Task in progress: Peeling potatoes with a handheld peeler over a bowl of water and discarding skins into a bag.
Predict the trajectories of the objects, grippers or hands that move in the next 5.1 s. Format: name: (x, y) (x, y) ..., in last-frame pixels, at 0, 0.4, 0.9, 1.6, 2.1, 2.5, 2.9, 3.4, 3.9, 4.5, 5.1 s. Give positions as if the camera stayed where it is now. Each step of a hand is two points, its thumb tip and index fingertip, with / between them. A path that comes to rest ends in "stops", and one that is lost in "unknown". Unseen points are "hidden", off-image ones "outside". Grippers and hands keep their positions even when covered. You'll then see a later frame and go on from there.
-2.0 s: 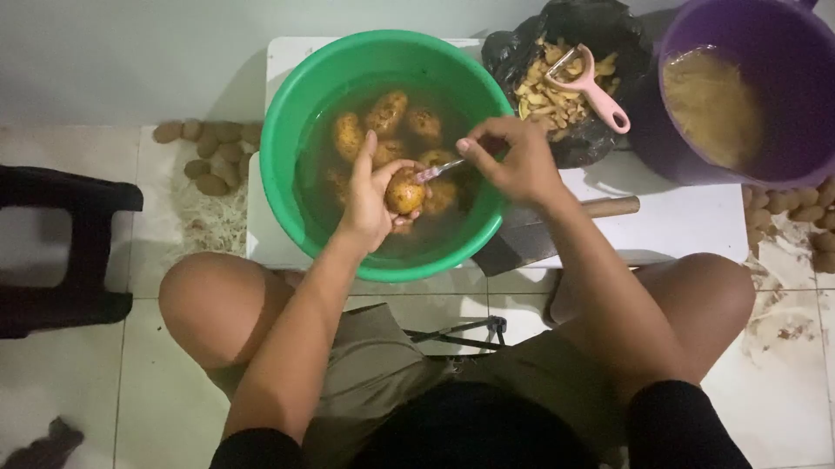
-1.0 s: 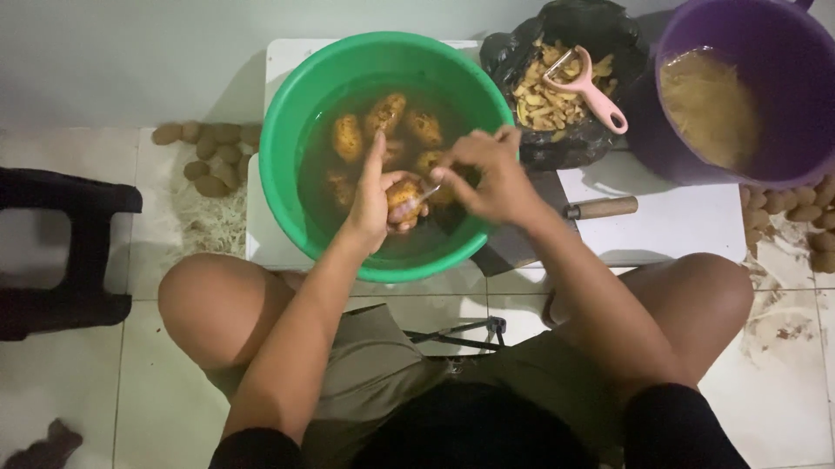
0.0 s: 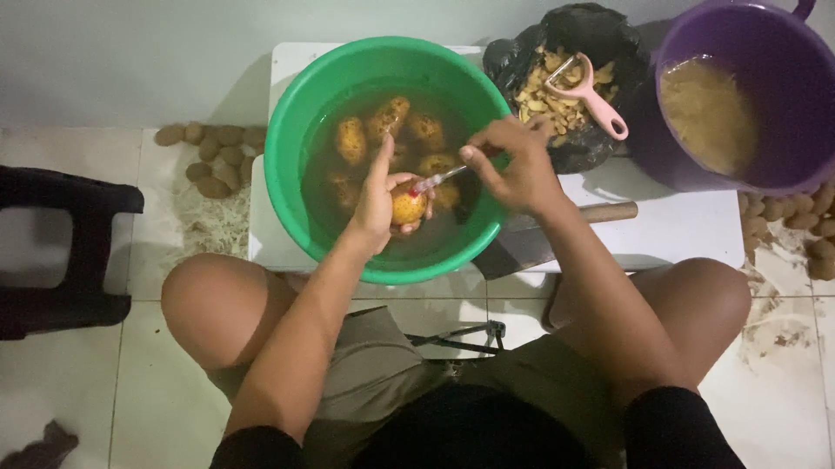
toothbrush with red and white bristles: (466, 167) (461, 172) (469, 166) (451, 183) (450, 186) (448, 183) (449, 185) (463, 167) (480, 158) (474, 191) (457, 173)
left hand: (386, 135)/(433, 195) (392, 141)/(426, 192) (398, 138)/(432, 196) (423, 173)/(417, 192) (411, 158)/(413, 192) (409, 159)/(410, 196) (408, 156)/(413, 192) (409, 158)/(417, 191) (413, 163)/(424, 192) (409, 159)/(417, 187) (415, 180)/(414, 197)
right hand: (464, 151)/(467, 151) (458, 161)/(459, 161) (471, 151)/(472, 154) (446, 170)/(446, 175) (443, 175)/(444, 178) (445, 174)/(448, 177) (443, 173)/(449, 177) (459, 149)/(459, 158) (478, 140)/(480, 147) (466, 182)/(474, 180) (450, 162)/(454, 165)

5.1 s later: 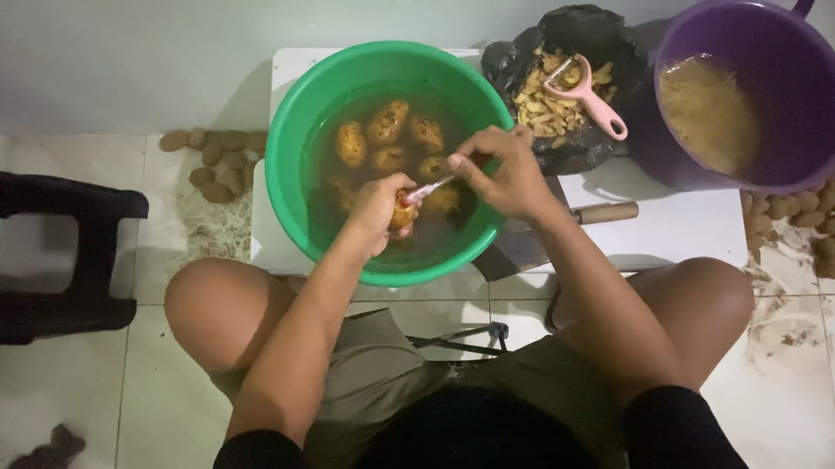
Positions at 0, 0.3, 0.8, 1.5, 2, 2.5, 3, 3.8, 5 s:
yellow-brown potato: (401, 210) (401, 207) (402, 209) (403, 209) (402, 206) (403, 208) (403, 208) (405, 210) (395, 183)
toothbrush with red and white bristles: (457, 175) (458, 176) (468, 169) (468, 170) (460, 178) (462, 177) (461, 176) (460, 182) (483, 172)
left hand: (415, 182)/(415, 198) (416, 183)/(414, 201) (419, 184)/(419, 197) (416, 181)/(416, 196) (413, 183)/(412, 199) (415, 182)/(416, 198) (417, 184)/(417, 202) (420, 186)/(419, 205) (389, 154)/(415, 157)
right hand: (449, 164)/(453, 166) (454, 160)/(459, 164) (464, 155)/(468, 160) (463, 156)/(466, 161) (455, 166)/(457, 169) (456, 165)/(458, 169) (455, 162)/(457, 169) (455, 174)/(456, 177) (475, 166)/(484, 163)

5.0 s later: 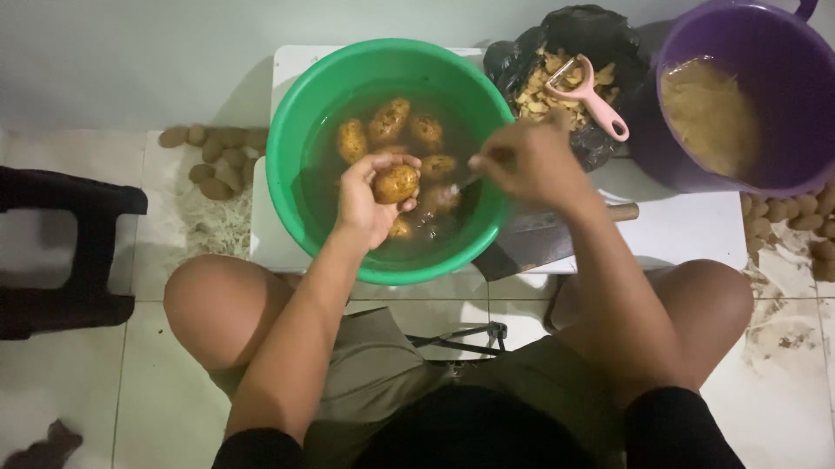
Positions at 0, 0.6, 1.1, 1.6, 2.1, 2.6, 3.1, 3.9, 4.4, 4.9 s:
yellow-brown potato: (395, 184) (408, 185) (414, 190) (412, 192) (411, 193) (414, 193) (403, 187) (408, 192) (406, 198) (409, 202)
toothbrush with red and white bristles: (483, 173) (466, 161) (467, 170) (462, 169) (468, 163) (475, 161) (450, 178) (443, 186) (455, 172) (465, 166)
left hand: (389, 154)/(415, 158) (399, 157)/(423, 165) (405, 163)/(425, 174) (405, 163)/(423, 176) (409, 162)/(423, 175) (411, 165)/(428, 178) (398, 159)/(415, 169) (406, 155)/(421, 176) (385, 144)/(426, 184) (375, 145)/(427, 188)
right hand: (475, 167)/(484, 164) (463, 145)/(468, 146) (459, 155)/(461, 161) (453, 154)/(456, 160) (464, 147)/(464, 152) (472, 144)/(472, 148) (440, 165)/(441, 170) (435, 179)/(439, 180) (448, 162)/(449, 167) (459, 150)/(461, 156)

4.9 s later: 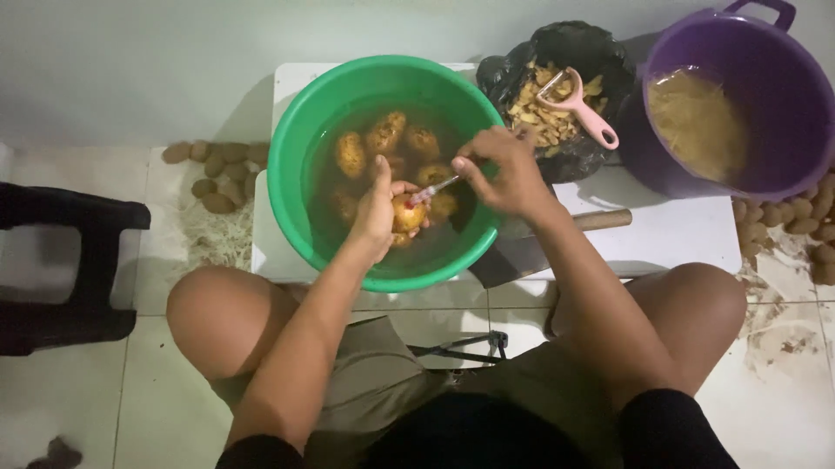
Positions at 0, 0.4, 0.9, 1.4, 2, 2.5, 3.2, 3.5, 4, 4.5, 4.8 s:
yellow-brown potato: (407, 212) (402, 206) (391, 201) (401, 211) (402, 214) (403, 215) (400, 194) (401, 196) (406, 206) stops
toothbrush with red and white bristles: (461, 176) (469, 168) (469, 207) (444, 190) (461, 175) (459, 182) (470, 200) (464, 202) (445, 186) (454, 178) (445, 187)
left hand: (373, 157)/(424, 198) (374, 156)/(416, 175) (388, 179)/(400, 163) (400, 188)/(411, 178) (404, 191)/(412, 189) (406, 193)/(412, 190) (392, 173)/(405, 179) (390, 169)/(413, 189) (407, 173)/(424, 205) stops
right hand: (454, 161)/(457, 167) (466, 156)/(468, 159) (452, 211)/(455, 203) (435, 179)/(438, 181) (455, 164)/(458, 168) (455, 169)/(456, 171) (457, 200)/(467, 195) (453, 201)/(463, 197) (437, 175)/(439, 177) (452, 164)/(453, 166) (437, 180)/(440, 183)

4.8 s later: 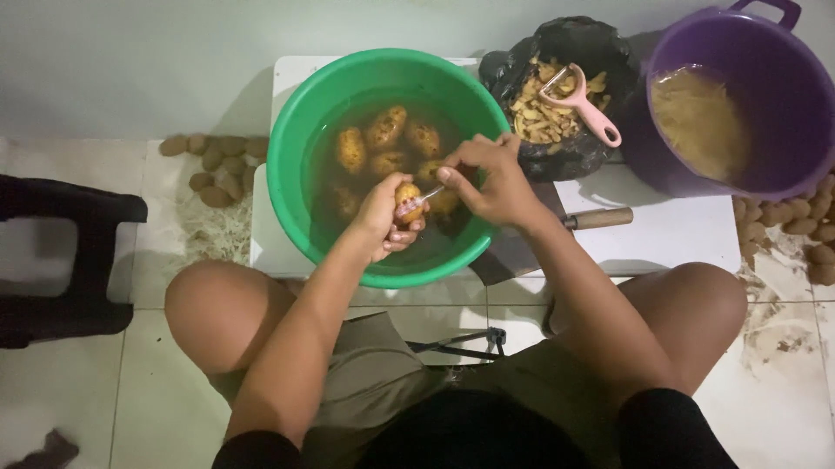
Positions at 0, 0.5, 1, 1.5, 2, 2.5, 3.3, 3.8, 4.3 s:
yellow-brown potato: (408, 202) (409, 202) (412, 205) (410, 204) (399, 201) (400, 192) (406, 199) (401, 191) (430, 204)
toothbrush with red and white bristles: (447, 184) (458, 174) (470, 166) (458, 178) (468, 209) (478, 181) (452, 218) (446, 219) (503, 185)
left hand: (408, 173)/(424, 204) (409, 173)/(424, 206) (413, 173)/(426, 207) (411, 175)/(423, 207) (400, 163)/(421, 199) (396, 166)/(417, 183) (400, 166)/(420, 188) (390, 162)/(417, 181) (431, 167)/(450, 192)
right hand: (440, 176)/(443, 179) (456, 159)/(457, 165) (470, 150)/(469, 156) (450, 168)/(456, 170) (447, 207)/(454, 200) (476, 189)/(477, 189) (460, 233)/(433, 209) (463, 237)/(430, 208) (495, 181)/(493, 192)

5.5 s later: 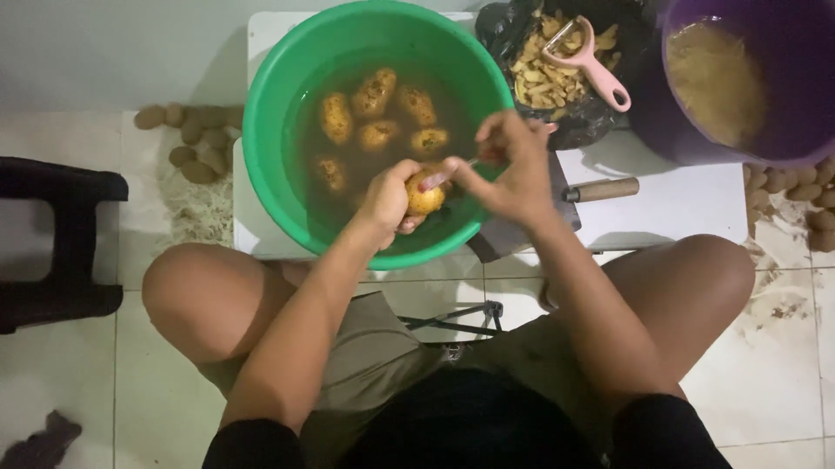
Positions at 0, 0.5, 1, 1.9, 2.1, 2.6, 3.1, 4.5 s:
yellow-brown potato: (423, 193) (420, 185) (417, 183) (423, 180) (424, 183) (420, 181) (420, 179) (396, 161)
left hand: (419, 163)/(424, 185) (422, 158)/(427, 180) (429, 159)/(437, 164) (419, 159)/(428, 164) (422, 159)/(434, 163) (430, 152)/(433, 164) (415, 144)/(430, 167) (401, 137)/(392, 137)
right hand: (452, 164)/(481, 141) (460, 151)/(495, 134) (450, 164)/(480, 146) (433, 179)/(464, 155) (458, 154)/(493, 133) (454, 160)/(482, 141) (440, 172)/(466, 155) (441, 190)/(458, 161)

